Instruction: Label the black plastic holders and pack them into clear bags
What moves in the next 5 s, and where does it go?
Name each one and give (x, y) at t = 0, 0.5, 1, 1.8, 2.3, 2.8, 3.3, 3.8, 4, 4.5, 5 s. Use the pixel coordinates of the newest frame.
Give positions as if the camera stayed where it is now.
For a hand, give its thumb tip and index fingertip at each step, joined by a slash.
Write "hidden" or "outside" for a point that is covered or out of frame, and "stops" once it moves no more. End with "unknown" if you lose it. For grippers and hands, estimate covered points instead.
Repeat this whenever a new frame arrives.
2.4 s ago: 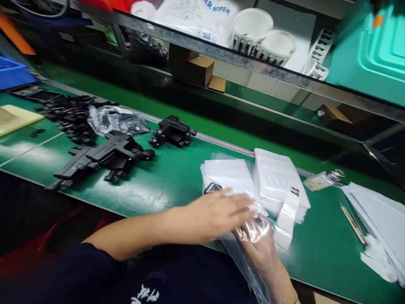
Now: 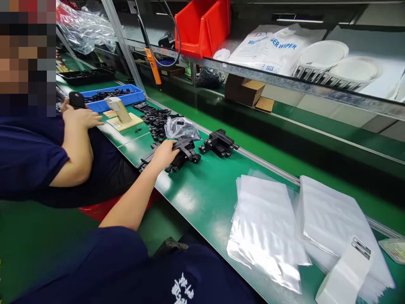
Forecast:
black plastic holder: (179, 149) (250, 221) (265, 233) (270, 237) (261, 243) (260, 245) (267, 243) (259, 237) (259, 232) (268, 233) (270, 233)
left hand: (180, 151)/(179, 145) (252, 230)/(260, 222) (261, 233)/(257, 212) (257, 242)/(280, 233) (253, 224)/(255, 209) (247, 255)/(263, 244) (249, 246)/(261, 259) (253, 237)/(251, 212) (255, 227)/(251, 208) (266, 219)/(260, 206) (264, 215)/(260, 206)

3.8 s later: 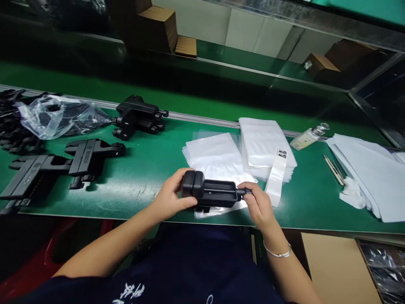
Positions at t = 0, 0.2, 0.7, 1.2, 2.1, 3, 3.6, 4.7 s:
black plastic holder: (211, 191) (212, 187) (219, 183) (219, 182) (215, 180) (214, 180) (206, 172) (228, 194)
left hand: (200, 198)/(197, 175) (199, 188)/(197, 170) (207, 175)/(206, 164) (204, 172)/(205, 163) (203, 172)/(204, 163) (200, 168)/(205, 163) (186, 156)/(196, 157) (224, 169)/(229, 163)
right hand: (244, 193)/(237, 187) (248, 186)/(236, 180) (244, 182)/(238, 182) (247, 183)/(243, 179) (245, 180)/(241, 176) (244, 181)/(239, 176) (239, 188)/(232, 176) (244, 184)/(230, 183)

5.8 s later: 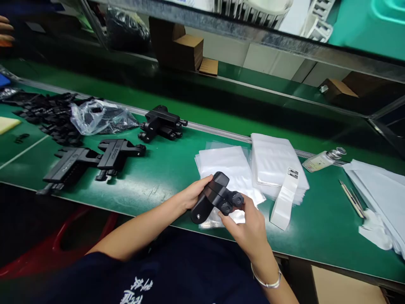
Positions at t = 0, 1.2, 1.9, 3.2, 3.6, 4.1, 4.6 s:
black plastic holder: (215, 198) (233, 190) (233, 190) (221, 195) (219, 194) (219, 194) (227, 196)
white label backing strip: (285, 198) (276, 220) (270, 230) (283, 192) stops
small black-and-white label: (293, 176) (289, 200) (296, 213) (228, 196) (228, 196) (226, 196) (230, 198)
left hand: (215, 175)/(219, 186) (292, 203)/(283, 177) (289, 211)/(288, 209) (218, 189)/(225, 179) (218, 188)/(224, 179) (218, 192)/(225, 184) (225, 200)/(227, 201)
right hand: (220, 211)/(228, 196) (284, 223)/(283, 213) (299, 221)/(299, 219) (234, 190)/(234, 197) (233, 191)/(233, 197) (232, 191)/(232, 198) (242, 201)/(240, 185)

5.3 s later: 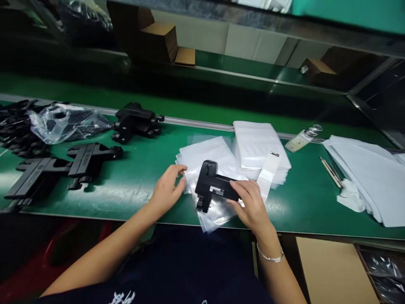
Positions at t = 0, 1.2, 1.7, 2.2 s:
black plastic holder: (214, 186) hidden (231, 203) (223, 222)
small black-and-white label: (217, 191) hidden (237, 200) (234, 215)
left hand: (185, 180)/(191, 173) (200, 200)/(202, 204) (211, 195)/(211, 201) (210, 185)/(206, 190)

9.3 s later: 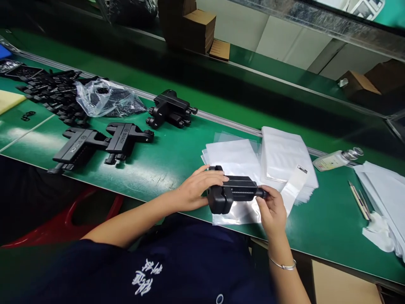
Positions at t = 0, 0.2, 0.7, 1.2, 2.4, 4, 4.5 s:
black plastic holder: (230, 190) (227, 195) (225, 201) (229, 186) (228, 182) (253, 203) (240, 196)
left hand: (216, 196)/(223, 188) (216, 191)/(219, 174) (213, 211)/(218, 186) (221, 176)/(221, 167) (219, 171)/(219, 168) (245, 182)/(253, 172) (226, 196)/(232, 172)
right hand: (258, 198)/(260, 188) (256, 211)/(256, 196) (260, 201)/(249, 195) (254, 197)/(252, 190) (252, 192)/(250, 184) unknown

